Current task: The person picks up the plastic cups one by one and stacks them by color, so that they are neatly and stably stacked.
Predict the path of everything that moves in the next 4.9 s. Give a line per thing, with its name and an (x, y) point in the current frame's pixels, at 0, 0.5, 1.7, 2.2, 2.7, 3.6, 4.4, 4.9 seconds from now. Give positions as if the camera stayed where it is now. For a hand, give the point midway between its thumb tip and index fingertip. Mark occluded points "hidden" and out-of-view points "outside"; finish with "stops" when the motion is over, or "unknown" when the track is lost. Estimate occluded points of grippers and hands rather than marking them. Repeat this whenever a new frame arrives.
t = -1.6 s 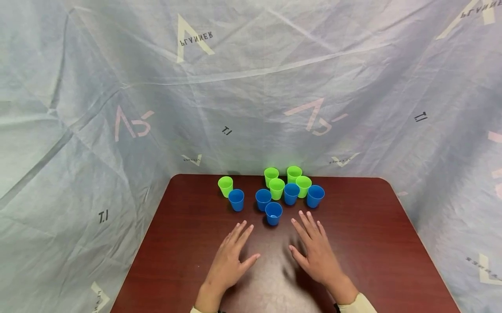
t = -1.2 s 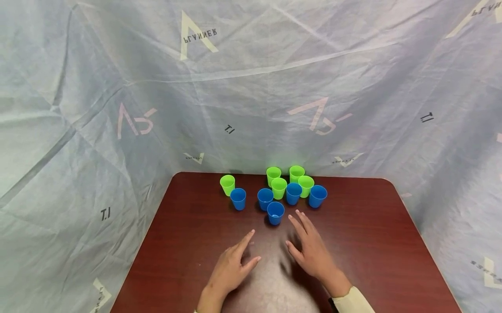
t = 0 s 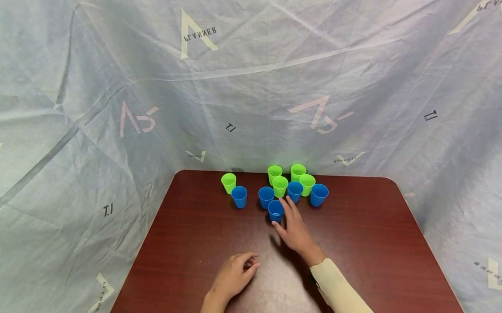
blue plastic cup: (275, 211) (275, 212) (276, 218) (273, 228) (268, 238) (259, 254) (252, 247) (252, 245)
left hand: (259, 261) (258, 263) (259, 259) (261, 257) (261, 249) (261, 253) (255, 247) (254, 244)
right hand: (277, 211) (275, 208) (276, 216) (271, 227) (265, 239) (256, 255) (250, 247) (261, 240)

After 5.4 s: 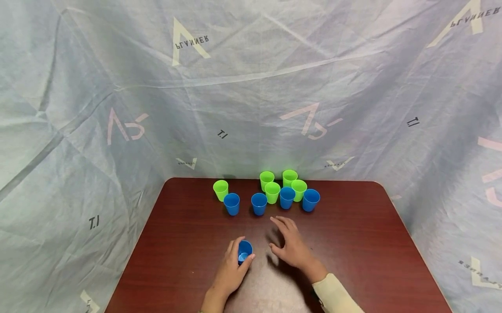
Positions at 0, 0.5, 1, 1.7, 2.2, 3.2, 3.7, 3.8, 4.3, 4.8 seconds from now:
right hand: (271, 232) (284, 218) (292, 210) (302, 203) (303, 198) (309, 197) (311, 196) (311, 196) (310, 201) (306, 203)

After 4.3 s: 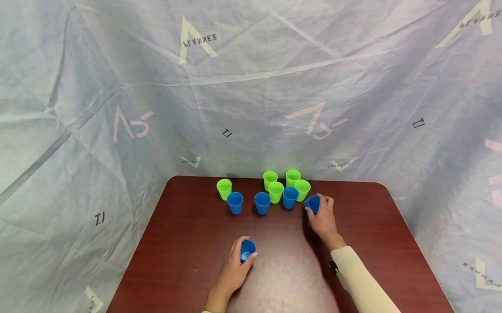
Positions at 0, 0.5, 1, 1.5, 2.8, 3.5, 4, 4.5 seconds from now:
blue plastic cup: (312, 204) (308, 206) (305, 208) (294, 214) (279, 226) (270, 231) (260, 236) (254, 239)
right hand: (314, 201) (309, 203) (308, 206) (299, 208) (289, 217) (280, 222) (270, 226) (263, 228)

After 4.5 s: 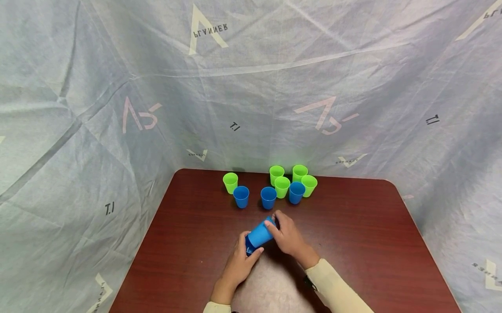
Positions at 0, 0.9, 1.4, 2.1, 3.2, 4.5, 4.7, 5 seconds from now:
blue plastic cup: (261, 234) (258, 237) (257, 238) (252, 242) stops
right hand: (269, 223) (260, 231) (252, 237) (246, 245) (259, 229) (284, 198) (285, 197) (288, 195)

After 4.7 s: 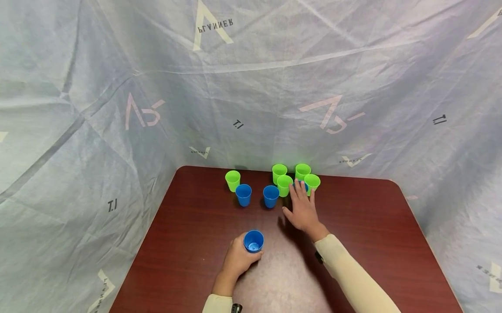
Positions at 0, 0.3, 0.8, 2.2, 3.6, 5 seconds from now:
blue plastic cup: (302, 190) hidden hidden (298, 202) (287, 205) (269, 221)
right hand: (288, 196) (291, 194) (293, 195) (296, 200) (291, 196) (271, 209)

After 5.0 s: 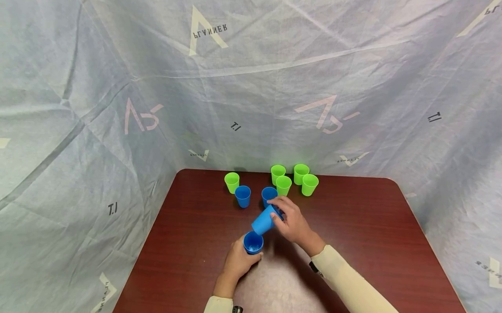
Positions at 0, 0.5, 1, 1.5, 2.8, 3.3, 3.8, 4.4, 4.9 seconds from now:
blue plastic cup: (266, 220) (262, 226) (260, 231) (256, 238) stops
right hand: (270, 209) (263, 216) (256, 225) (247, 236) (244, 245) (250, 234) (257, 218) (260, 207) (259, 203)

